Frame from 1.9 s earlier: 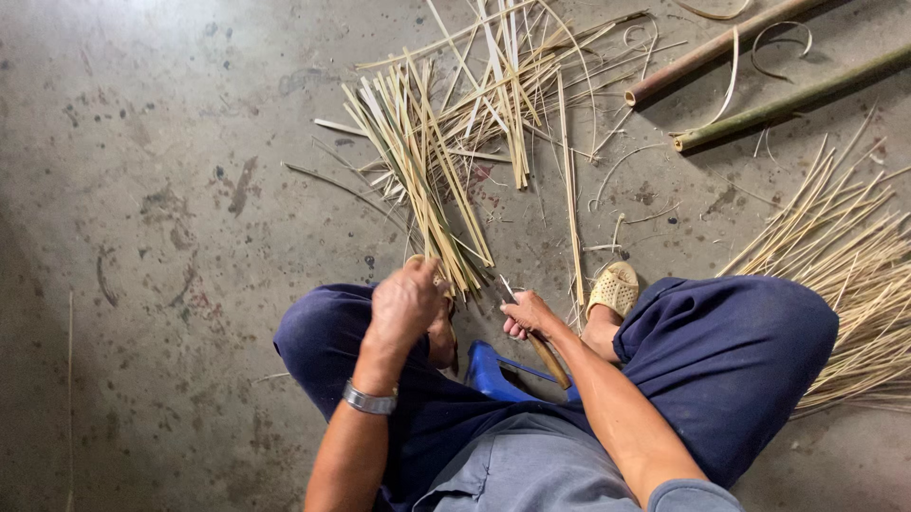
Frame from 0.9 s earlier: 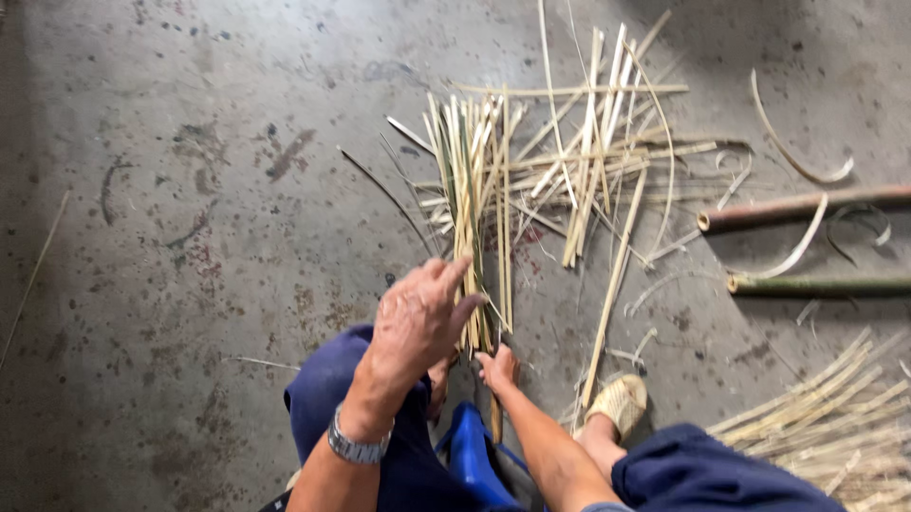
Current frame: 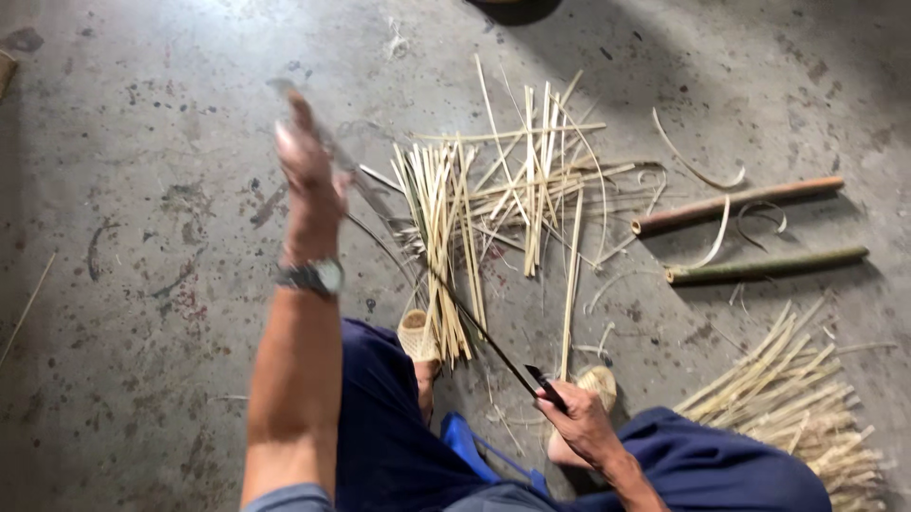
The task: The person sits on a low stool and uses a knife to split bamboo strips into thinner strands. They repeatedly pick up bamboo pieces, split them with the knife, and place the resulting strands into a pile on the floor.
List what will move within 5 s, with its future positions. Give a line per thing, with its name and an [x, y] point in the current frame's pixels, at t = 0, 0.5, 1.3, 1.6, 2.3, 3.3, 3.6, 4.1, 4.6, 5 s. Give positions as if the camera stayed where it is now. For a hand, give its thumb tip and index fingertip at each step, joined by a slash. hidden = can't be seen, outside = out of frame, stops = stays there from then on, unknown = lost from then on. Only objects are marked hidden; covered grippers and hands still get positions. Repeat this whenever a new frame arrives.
knife with wooden handle: [565, 410] [613, 465] [620, 473] [616, 483] outside [601, 471] [592, 461] [578, 451] [567, 433] [567, 433]
long thin bamboo strip: [427, 270] [476, 245] [549, 360] [554, 364] [560, 359] [559, 404] [555, 408] [546, 402] [537, 388] [537, 389]
left hand: [298, 106]/[287, 124] [473, 228]/[493, 200] [553, 376]/[583, 348] [555, 381]/[572, 356] [555, 352]/[577, 354] [547, 412]/[562, 402] [550, 418]/[559, 409] [543, 410]/[549, 400] [535, 400]/[539, 390] [536, 400]/[540, 390]
right hand: [540, 404]/[543, 394] [604, 401]/[583, 404] [617, 420]/[598, 404] [601, 428]/[612, 379] [605, 446]/[583, 442] [578, 461]/[591, 414] [571, 459]/[577, 410] [554, 450]/[559, 405] [547, 435]/[546, 386] [549, 436]/[548, 387]

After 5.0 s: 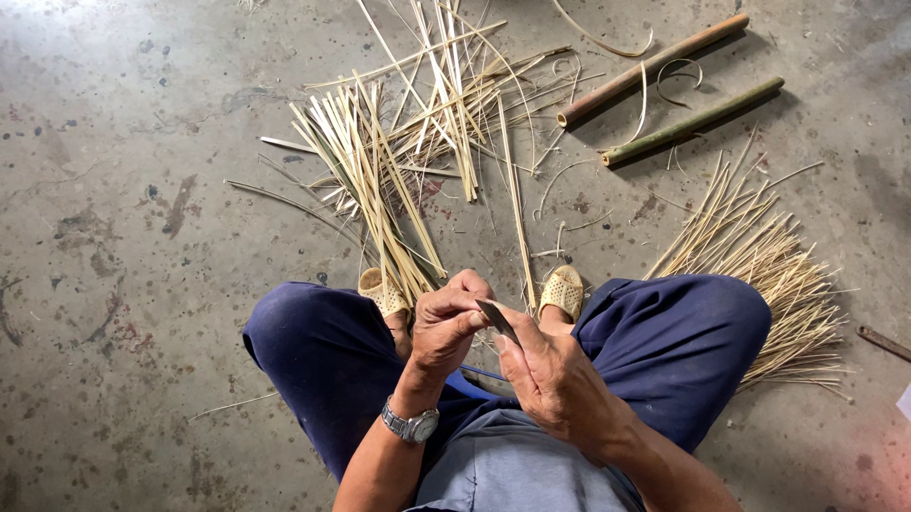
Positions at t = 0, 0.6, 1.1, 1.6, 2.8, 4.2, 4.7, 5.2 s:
knife with wooden handle: [517, 341] [510, 340] [529, 350] [541, 385] [540, 376] [522, 353] [493, 346] [495, 346]
long thin bamboo strip: [481, 310] [488, 316] [504, 327] [522, 360] [521, 355] [464, 312] [461, 321] [463, 322]
left hand: [483, 321]/[485, 311] [488, 326]/[485, 315] [504, 340]/[504, 329] [525, 376]/[529, 360] [518, 365]/[524, 350] [446, 315]/[459, 310] [458, 329]/[468, 320] [461, 331]/[472, 320]
right hand: [502, 350]/[488, 305] [496, 350]/[496, 318] [514, 364]/[518, 331] [531, 398]/[539, 378] [531, 387]/[531, 356] [510, 368]/[500, 335] [485, 362]/[476, 335] [489, 365]/[473, 322]

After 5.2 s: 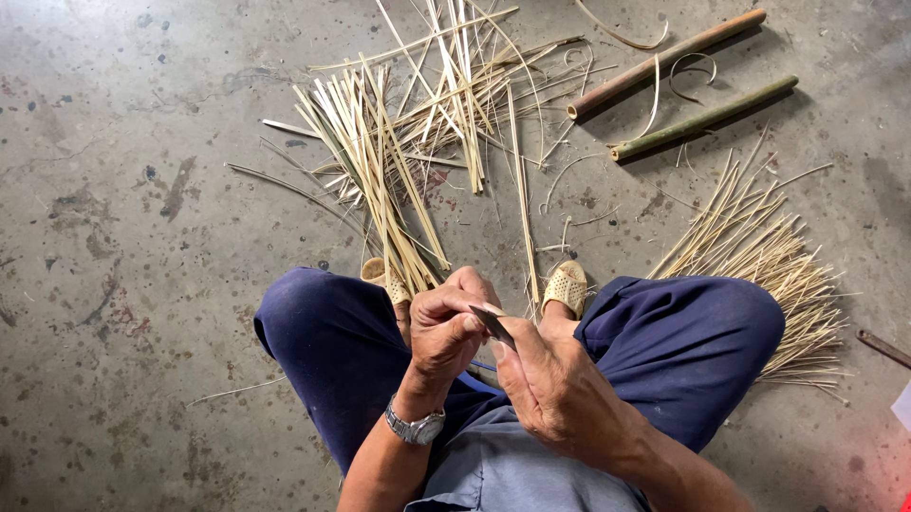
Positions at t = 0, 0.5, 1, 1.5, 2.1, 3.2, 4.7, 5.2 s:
knife with wooden handle: [508, 340] [508, 340] [514, 345] [526, 345] [532, 356] [634, 435] [570, 389] [568, 381]
long thin bamboo strip: [475, 314] [477, 314] [497, 328] [505, 329] [512, 341] [516, 348] [510, 333] [512, 332]
left hand: [473, 324]/[485, 313] [476, 326]/[485, 314] [497, 335]/[497, 325] [510, 340]/[505, 332] [520, 356]/[515, 346] [526, 360]/[515, 353] [513, 342]/[506, 335] [514, 340]/[508, 334]
right hand: [501, 358]/[487, 315] [501, 354]/[489, 317] [506, 363]/[512, 334] [531, 364]/[540, 353] [536, 379]/[539, 334] [545, 384]/[541, 344] [522, 360]/[528, 340] [533, 350]/[538, 340]

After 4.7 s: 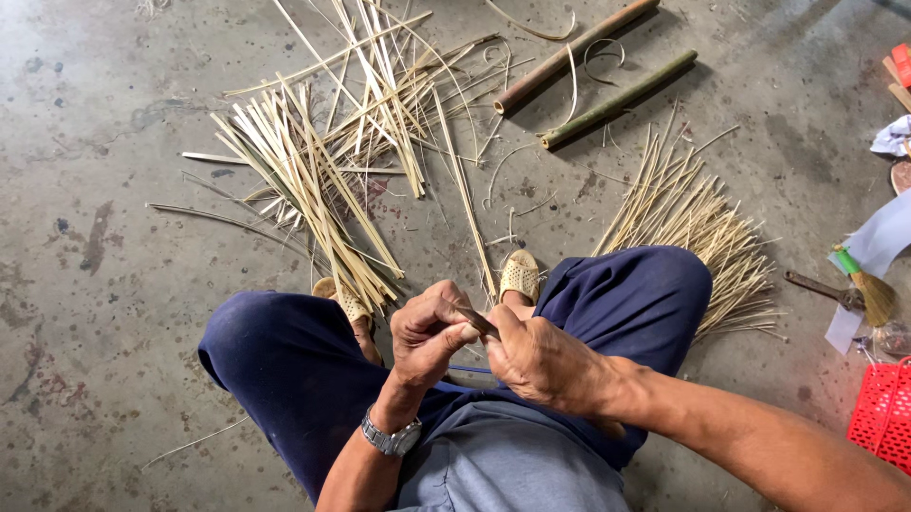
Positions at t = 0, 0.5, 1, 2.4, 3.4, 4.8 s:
knife with wooden handle: [538, 370] [535, 364] [540, 366] [565, 378] [567, 360] [566, 319]
long thin bamboo strip: [474, 324] [476, 323] [479, 319] [482, 310] [525, 264] [526, 257]
left hand: [478, 332]/[471, 328] [479, 331]/[472, 326] [475, 319]/[472, 316] [473, 311]/[464, 280] [527, 265]/[499, 232] [519, 266]/[520, 248]
right hand: [489, 350]/[492, 329] [499, 339]/[502, 328] [491, 340]/[495, 326] [496, 334]/[507, 338] [532, 288]/[519, 290] [541, 245]/[522, 255]

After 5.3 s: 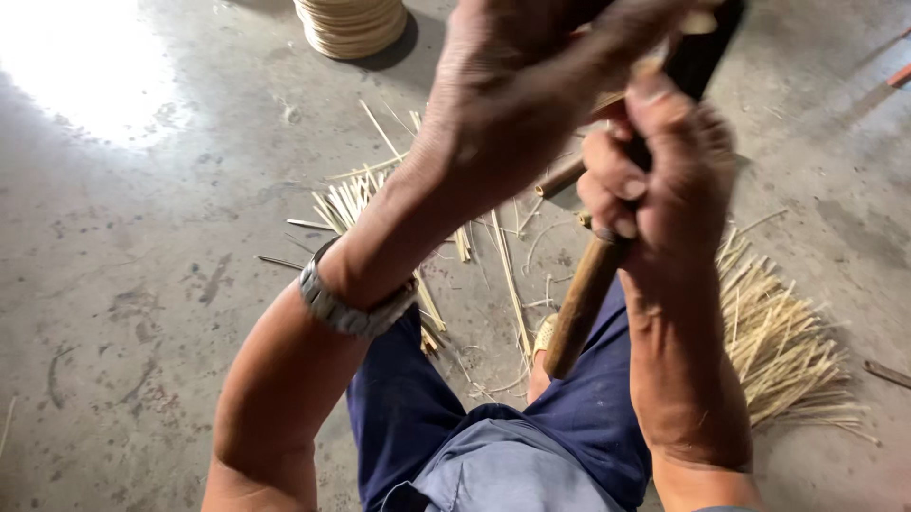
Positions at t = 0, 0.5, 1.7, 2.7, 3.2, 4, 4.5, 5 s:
knife with wooden handle: [633, 192] [562, 250] [553, 214] [549, 213] [480, 236] [496, 262] [501, 282] [444, 294]
long thin bamboo strip: [641, 71] [480, 158] [523, 132] [488, 168] [426, 144] [460, 212] [484, 214] [451, 213]
left hand: [651, 18]/[663, 20] outside/[527, 15] outside [169, 65]/[208, 16] [384, 47]/[407, 14] [21, 221]/[50, 161] [101, 208]/[111, 149] [420, 195]/[411, 151]
right hand: [647, 103]/[617, 123] [582, 165]/[524, 144] [552, 135]/[529, 156] [557, 113]/[525, 128] [427, 190]/[437, 208] [483, 186]/[472, 200] [512, 222]/[483, 222] [397, 262]/[400, 268]

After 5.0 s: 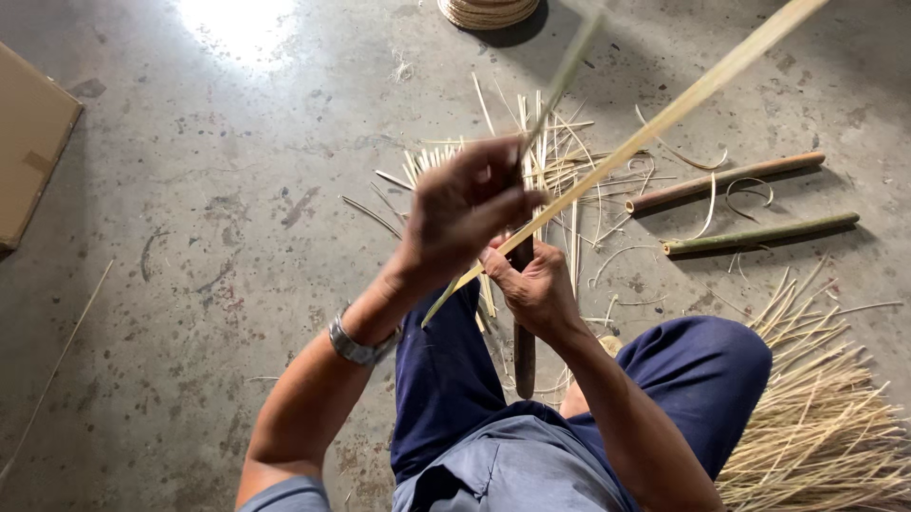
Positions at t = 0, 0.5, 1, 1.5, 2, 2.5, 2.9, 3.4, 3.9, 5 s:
knife with wooden handle: [522, 292] [548, 315] [551, 316] [568, 327] [600, 323] [544, 318] [600, 337] [598, 336] [586, 328] [578, 331]
long thin bamboo strip: [548, 213] [567, 246] [580, 246] [594, 262] [612, 254] [537, 203] [433, 223] [382, 234] [352, 256] [352, 256]
left hand: [533, 189]/[535, 143] [310, 216]/[318, 177] [446, 250]/[456, 232] [385, 253]/[399, 228] [413, 264]/[420, 249] [498, 326]/[502, 320] [442, 289]/[438, 289] [398, 292]/[395, 295] [416, 283]/[405, 285] [414, 294]/[406, 292]
right hand: [484, 249]/[485, 255] [530, 254]/[524, 260] [533, 261]/[525, 266] [558, 271]/[555, 276] [610, 264]/[588, 252] [512, 278]/[513, 288] [569, 293]/[564, 299] [566, 306]/[563, 310] [557, 313]/[556, 319] [552, 329]/[557, 330]

